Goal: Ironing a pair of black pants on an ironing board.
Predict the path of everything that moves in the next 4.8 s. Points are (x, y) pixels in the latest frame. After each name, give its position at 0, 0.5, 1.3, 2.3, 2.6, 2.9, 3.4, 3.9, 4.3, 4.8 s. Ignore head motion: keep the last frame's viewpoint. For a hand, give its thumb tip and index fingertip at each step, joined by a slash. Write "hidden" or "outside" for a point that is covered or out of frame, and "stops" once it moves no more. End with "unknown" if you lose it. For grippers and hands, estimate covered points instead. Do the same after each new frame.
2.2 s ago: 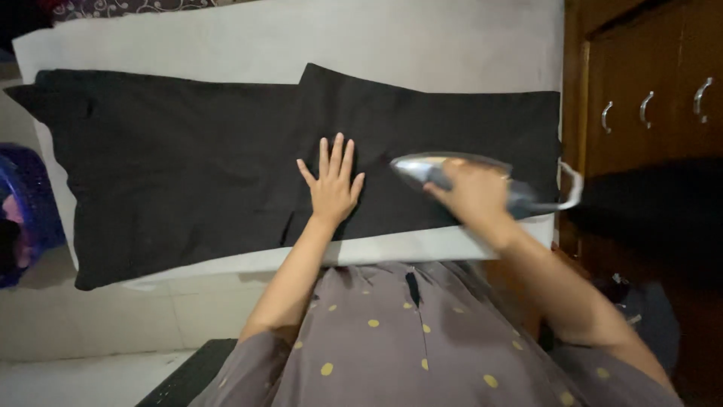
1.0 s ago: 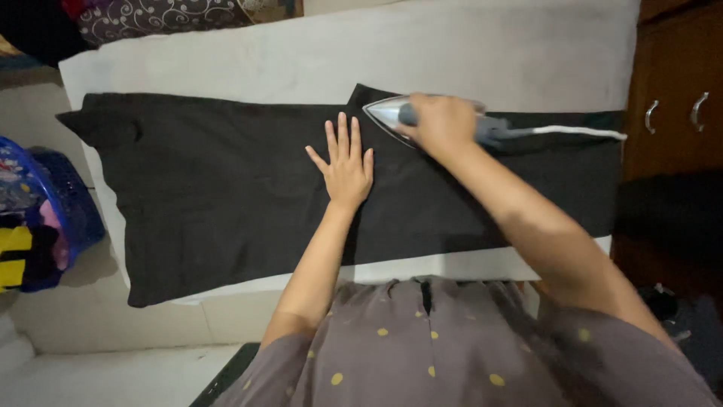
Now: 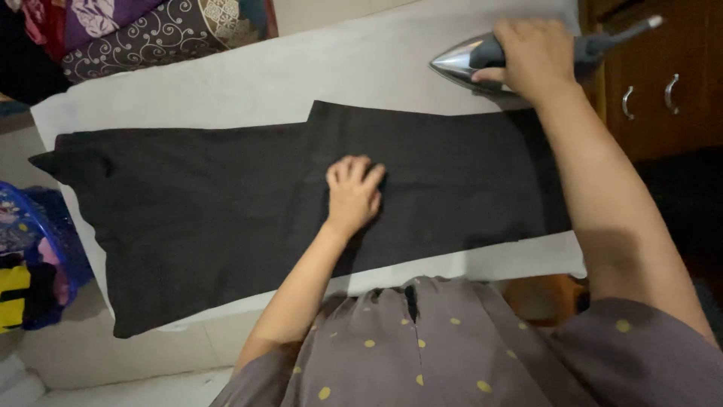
black pants: (299, 209) (316, 204) (324, 199) (254, 207) (255, 200) (224, 216) (243, 205) (342, 182) (349, 175) (333, 180)
gray and silver electric iron: (508, 62) (504, 48) stops
left hand: (376, 189)/(380, 166) (440, 227)/(435, 226) (472, 202)/(473, 164) (317, 195)/(316, 182) (220, 217)/(206, 202) (156, 225)/(131, 214) (186, 217)/(171, 216) (282, 183)/(272, 180) (264, 206)/(238, 186) (241, 196)/(227, 183)
right hand: (476, 78)/(504, 45) (496, 167)/(530, 153) (582, 158)/(599, 166) (324, 262)/(313, 247) (284, 255)/(277, 241) (341, 179)/(350, 169) (366, 169)/(387, 158) (461, 156)/(490, 130) (446, 160)/(464, 125) (391, 137)/(392, 121)

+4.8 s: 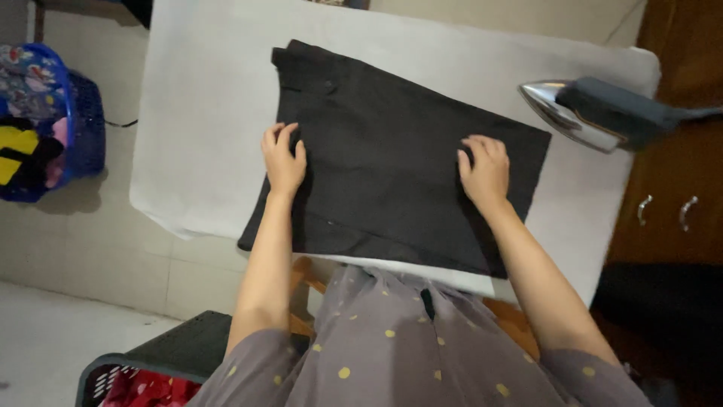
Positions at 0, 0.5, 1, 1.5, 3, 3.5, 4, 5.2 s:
black pants: (390, 167) (397, 183) (393, 180) (388, 172) (380, 154) stops
gray and silver electric iron: (594, 113) (594, 113) (594, 113) (594, 113) (490, 143) (546, 142) (502, 169) (502, 212)
left hand: (300, 143)/(294, 126) (299, 64)/(290, 59) (288, 54)/(282, 39) (335, 102)/(322, 65) (405, 141)/(401, 113) (409, 142)/(398, 111) (406, 157)/(400, 127) (398, 174)/(407, 148)
right hand: (462, 153)/(469, 140) (393, 96)/(398, 87) (400, 99)/(409, 95) (468, 142)/(477, 132) (455, 149)/(481, 133) (520, 132)/(554, 127) (472, 165)/(494, 154) (501, 194)/(528, 209)

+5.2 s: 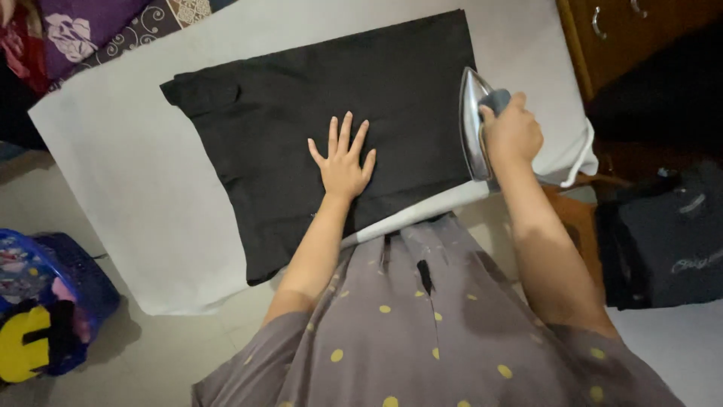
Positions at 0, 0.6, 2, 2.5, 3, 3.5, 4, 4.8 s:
gray and silver electric iron: (491, 127) (522, 136) (390, 185) (431, 129) (367, 80) (284, 152) (241, 165) (265, 213)
left hand: (374, 153)/(367, 125) (348, 166)/(335, 132) (304, 167)/(287, 143) (304, 164)/(286, 144) (296, 146)/(267, 126) (313, 199)/(267, 200) (311, 198)/(265, 200) (228, 246)/(219, 232)
right hand: (480, 111)/(515, 108) (513, 113)/(551, 106) (373, 200)/(392, 182) (420, 132)/(449, 107) (360, 84)/(386, 59) (294, 174)/(301, 145) (267, 175)/(272, 145) (284, 206)/(299, 182)

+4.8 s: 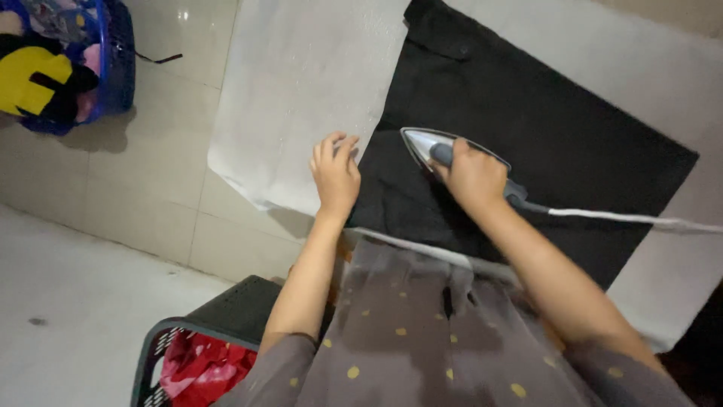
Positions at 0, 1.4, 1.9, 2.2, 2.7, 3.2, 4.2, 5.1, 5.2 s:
black pants: (503, 153) (503, 153) (503, 153) (503, 153) (475, 148) (441, 124) (493, 143) (499, 143) (499, 143)
gray and silver electric iron: (461, 167) (478, 183) (498, 193) (617, 194) (698, 201) (698, 201) (698, 201) (678, 188) (658, 189)
left hand: (349, 156)/(354, 138) (376, 132)/(376, 106) (440, 154)/(445, 122) (439, 147)/(446, 114) (527, 217)/(545, 192) (423, 110)/(429, 121) (451, 139)/(440, 123) (442, 182)/(421, 154) (431, 173)/(414, 153)
right hand: (429, 161)/(460, 152) (470, 162)/(506, 170) (470, 177)/(502, 181) (605, 168)/(638, 180) (583, 203)/(613, 203) (447, 143)/(473, 124) (549, 165)/(565, 162) (666, 158)/(695, 165) (638, 154)/(664, 157)

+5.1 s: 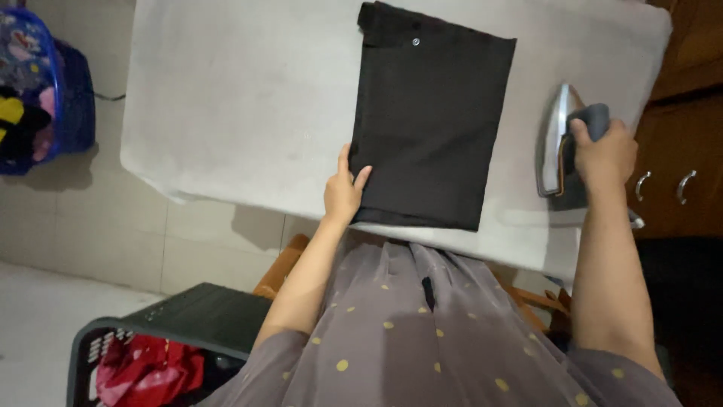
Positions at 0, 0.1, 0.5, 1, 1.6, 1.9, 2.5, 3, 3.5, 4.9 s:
gray and silver electric iron: (574, 147) (544, 146) (399, 144) (387, 153) (371, 202) (378, 203) (434, 135) (514, 154) (476, 188) (506, 157)
left hand: (368, 169)/(344, 143) (355, 161)/(337, 143) (343, 89)/(341, 89) (368, 96)/(357, 98) (364, 93)/(353, 93) (361, 89)/(354, 91) (367, 124)/(364, 91) (366, 121)/(358, 107) (366, 125)/(353, 132) (341, 139)/(339, 140)
right hand: (574, 125)/(604, 130) (540, 121)/(568, 122) (374, 143)/(403, 131) (367, 162)/(396, 154) (353, 224)/(378, 209) (360, 224)/(388, 213) (430, 133)/(462, 142) (492, 146)/(525, 148) (445, 197)/(477, 185) (474, 162)/(509, 147)

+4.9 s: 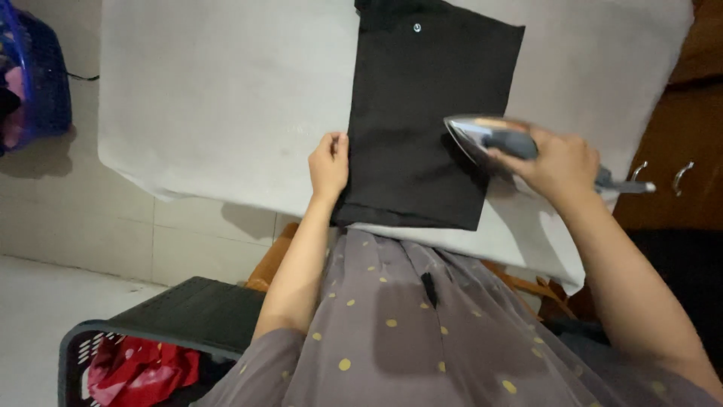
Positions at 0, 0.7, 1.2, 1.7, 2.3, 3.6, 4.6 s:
black pants: (427, 115) (427, 115) (427, 115) (427, 115) (430, 101) (380, 51) (380, 51)
gray and silver electric iron: (520, 153) (442, 61) (437, 27) (535, 77) (577, 92) (540, 73) (355, 96)
left hand: (345, 134)/(341, 135) (356, 102)/(343, 92) (351, 96)/(336, 94) (385, 67)/(377, 28) (397, 54)/(391, 52) (324, 132)/(313, 122) (316, 133)/(305, 135)
right hand: (487, 158)/(519, 142) (406, 74)/(436, 51) (397, 29)/(430, 11) (526, 41)/(562, 59) (487, 57)/(504, 53) (544, 42)/(572, 38) (323, 98)/(350, 82)

